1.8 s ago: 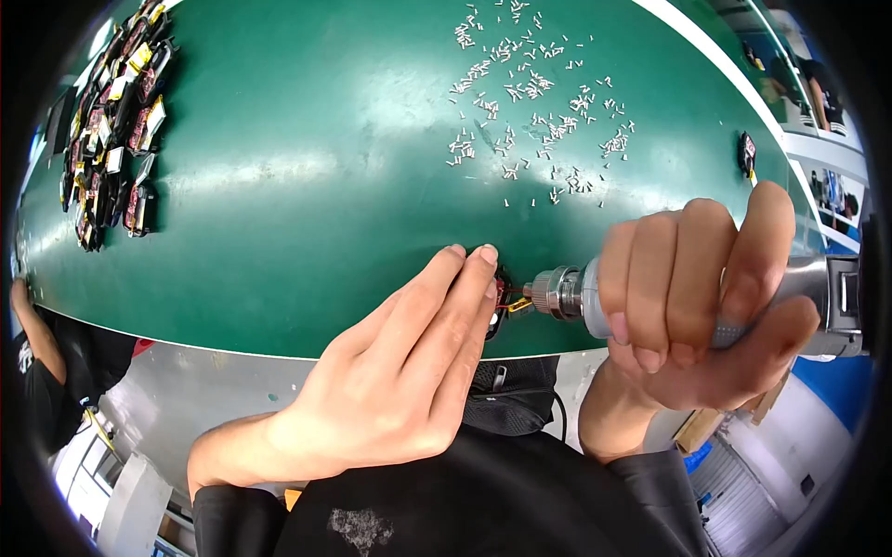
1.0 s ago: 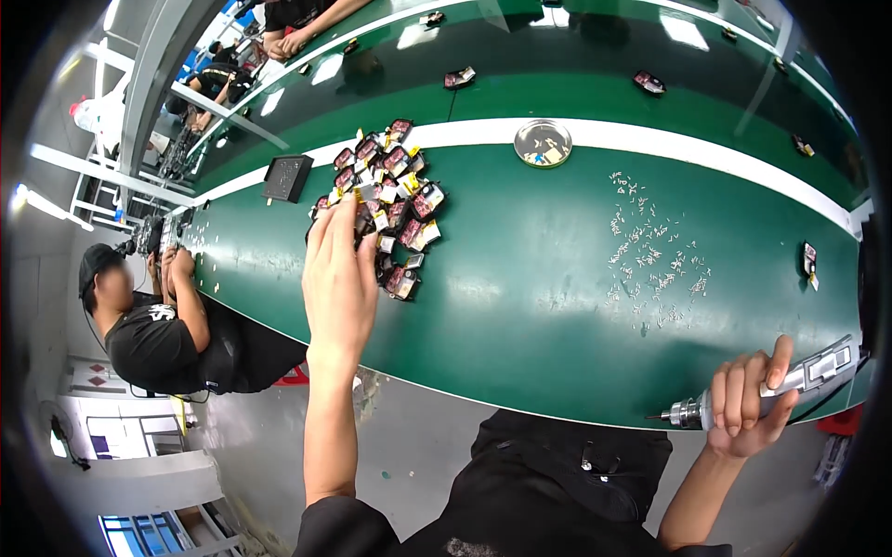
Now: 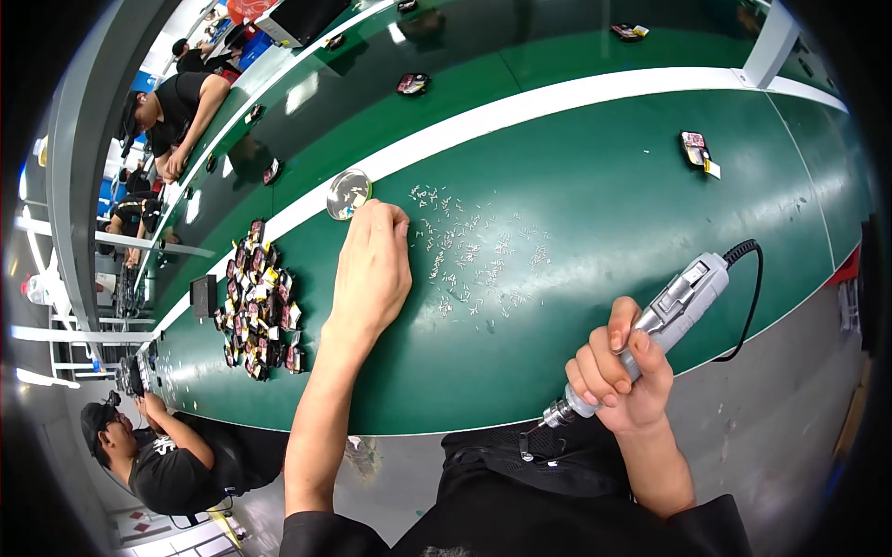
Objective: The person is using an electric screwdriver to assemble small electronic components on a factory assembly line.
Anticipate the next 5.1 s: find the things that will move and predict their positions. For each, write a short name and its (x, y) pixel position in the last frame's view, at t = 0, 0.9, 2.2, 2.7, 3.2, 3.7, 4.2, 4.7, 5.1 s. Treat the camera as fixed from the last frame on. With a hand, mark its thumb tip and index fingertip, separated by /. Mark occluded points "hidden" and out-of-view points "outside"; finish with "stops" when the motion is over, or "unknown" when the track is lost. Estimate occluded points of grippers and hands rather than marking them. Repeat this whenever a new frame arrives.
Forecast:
grey electric screwdriver: (641, 344) (631, 395) (646, 367) (628, 350) (598, 352) (603, 358) (592, 386) (565, 421) (554, 424)
small black module with red label: (272, 171) (272, 171) (272, 171) (272, 171) (246, 196) (331, 268) (467, 381) (493, 385) (508, 392)
tiny silver screw: hidden (490, 423) (525, 403) (503, 406) (473, 407) (482, 414) (473, 440) hidden hidden
left hand: (406, 228)/(402, 224) (482, 399)/(496, 411) (514, 389)/(520, 387) (258, 254)/(258, 270) (250, 197)/(233, 198) (332, 289)/(326, 242) (446, 402)/(458, 366) (471, 399)/(478, 375) (486, 417)/(488, 388)
right hand: (646, 328)/(625, 345) (752, 347)/(700, 368) (736, 301)/(696, 322) (649, 311)/(638, 319) (599, 336)/(597, 342) (605, 345)/(603, 345) (589, 367)/(589, 370) (532, 419)/(538, 416) (517, 425)/(526, 422)

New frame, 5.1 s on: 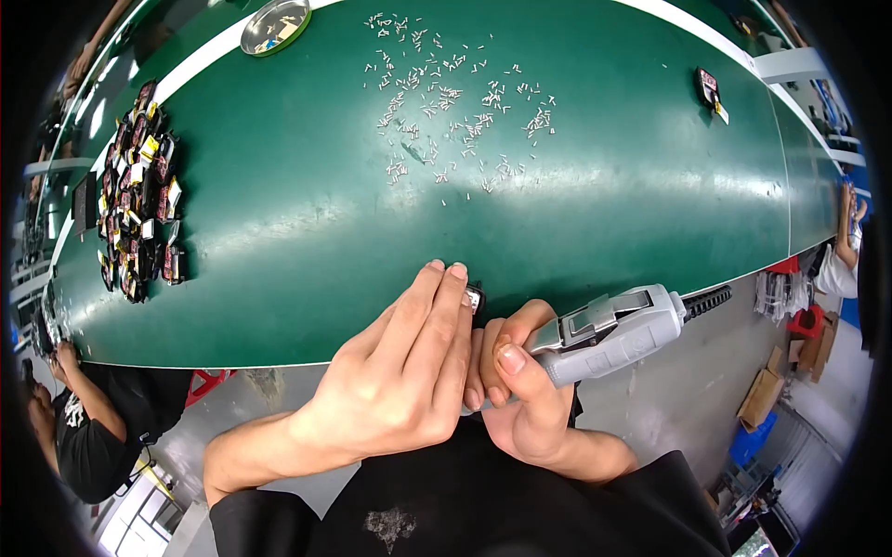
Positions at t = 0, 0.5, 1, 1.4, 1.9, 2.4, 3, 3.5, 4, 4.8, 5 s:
grey electric screwdriver: (557, 351) (671, 323) (628, 271) (601, 285) (698, 304) (657, 247) (662, 260) (661, 263) (687, 268) (707, 297) (693, 282)
small black module with red label: (472, 302) (474, 310) (475, 311) (478, 308) (422, 299) (139, 160) hidden hidden hidden hidden hidden
tiny silver screw: hidden hidden hidden hidden hidden hidden hidden hidden (441, 295) (493, 331) (498, 319)
left hand: (442, 337)/(450, 296) (427, 339)/(450, 295) (433, 335)/(449, 298) (435, 350)/(450, 305) (377, 326)/(390, 284) (164, 202)/(153, 164) (359, 90)/(361, 72) (292, 133)/(287, 130) (423, 304)/(421, 293) (490, 325)/(491, 337) (487, 315)/(491, 323)
right hand: (506, 351)/(513, 346) (791, 340)/(717, 313) (770, 259)/(670, 251) (614, 321)/(591, 276) (762, 371)/(724, 324) (673, 221)/(655, 237) (672, 254)/(646, 270) (670, 259)/(646, 275) (723, 229)/(701, 252) (799, 265)/(775, 284) (784, 248)/(758, 269)

